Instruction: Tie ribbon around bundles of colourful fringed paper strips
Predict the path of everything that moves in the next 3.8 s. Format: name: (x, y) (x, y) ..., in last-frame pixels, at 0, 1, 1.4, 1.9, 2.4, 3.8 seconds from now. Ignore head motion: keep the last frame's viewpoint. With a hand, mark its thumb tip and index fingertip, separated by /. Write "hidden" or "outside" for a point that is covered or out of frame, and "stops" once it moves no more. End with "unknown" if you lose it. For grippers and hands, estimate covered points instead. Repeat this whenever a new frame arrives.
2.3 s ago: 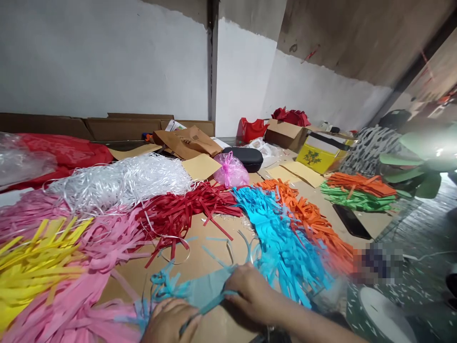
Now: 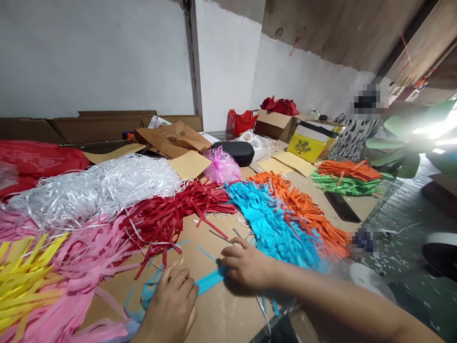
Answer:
blue fringed paper sheet: (210, 281) (200, 289) (203, 287) (203, 289) (204, 284) (200, 289)
left hand: (194, 297)/(195, 295) (195, 294)/(197, 293) (185, 301)/(191, 302) (186, 297)/(181, 309) (195, 297)/(198, 296) (184, 296)/(182, 300)
right hand: (226, 278)/(231, 278) (207, 283)/(207, 282) (218, 275)/(223, 275) (220, 276)/(223, 272) (217, 279)/(224, 278) (216, 277)/(217, 273)

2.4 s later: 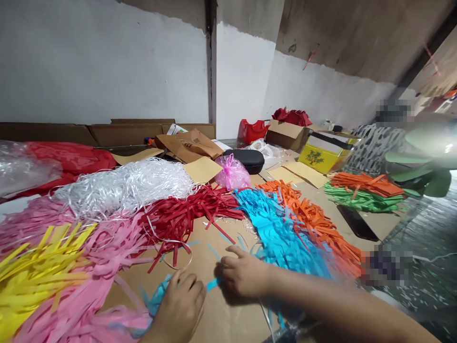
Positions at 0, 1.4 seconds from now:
left hand: (202, 297)/(205, 296) (192, 295)/(189, 298)

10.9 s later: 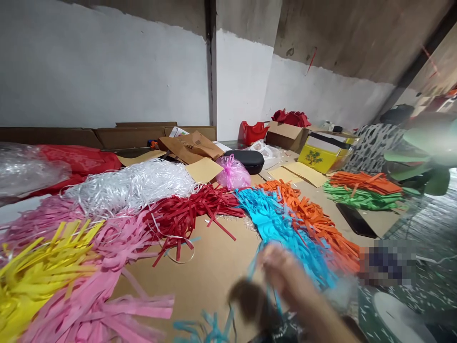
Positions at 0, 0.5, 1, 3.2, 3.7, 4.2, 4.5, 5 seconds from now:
red fringed paper sheet: hidden (196, 205) (200, 196) hidden (223, 274) (217, 273) stops
right hand: (275, 243)/(267, 254) (221, 213)/(222, 210) (201, 190)/(202, 188) unknown

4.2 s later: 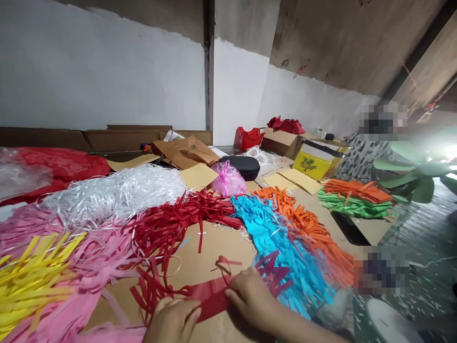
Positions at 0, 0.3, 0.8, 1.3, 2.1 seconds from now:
left hand: (194, 304)/(195, 313) (191, 288)/(192, 301) (195, 290)/(203, 293) (196, 297)/(201, 296) (193, 287)/(187, 306)
right hand: (228, 294)/(233, 303) (227, 285)/(229, 291) (228, 293)/(225, 287) (225, 295)/(225, 293) (228, 286)/(232, 285)

